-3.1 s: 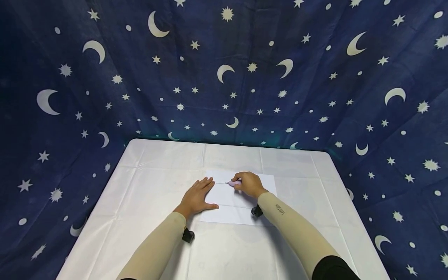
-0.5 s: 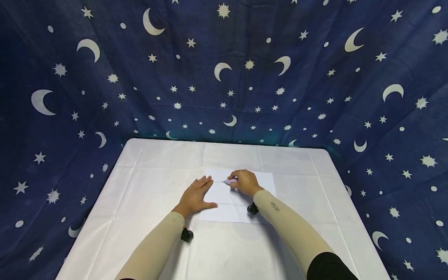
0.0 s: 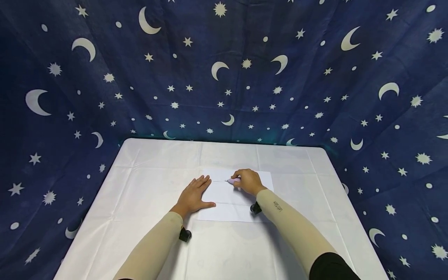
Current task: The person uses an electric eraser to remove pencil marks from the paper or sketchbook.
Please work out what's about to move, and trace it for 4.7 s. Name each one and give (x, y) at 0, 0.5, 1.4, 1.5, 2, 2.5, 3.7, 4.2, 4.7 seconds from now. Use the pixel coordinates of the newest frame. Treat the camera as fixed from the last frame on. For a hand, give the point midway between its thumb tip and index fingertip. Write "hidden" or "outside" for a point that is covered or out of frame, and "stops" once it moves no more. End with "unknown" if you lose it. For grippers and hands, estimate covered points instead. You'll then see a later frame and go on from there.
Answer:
lilac electric eraser: (234, 181) (232, 180) (229, 181) (228, 181) stops
right hand: (234, 182) (231, 182) (229, 182) (228, 182) (225, 182) (228, 182) (222, 182) stops

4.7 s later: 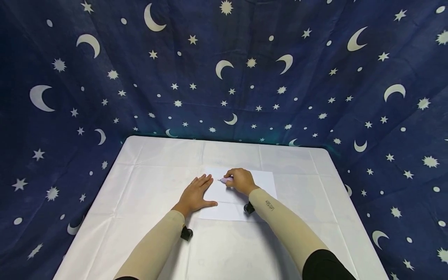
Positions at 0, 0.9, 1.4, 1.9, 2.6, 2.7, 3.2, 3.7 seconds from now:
lilac electric eraser: (227, 180) (231, 180) (240, 182) (245, 183) (277, 182) (281, 182) (286, 184) (285, 188)
right hand: (226, 181) (231, 182) (239, 183) (245, 184) (276, 183) (281, 182) (288, 186) (287, 190)

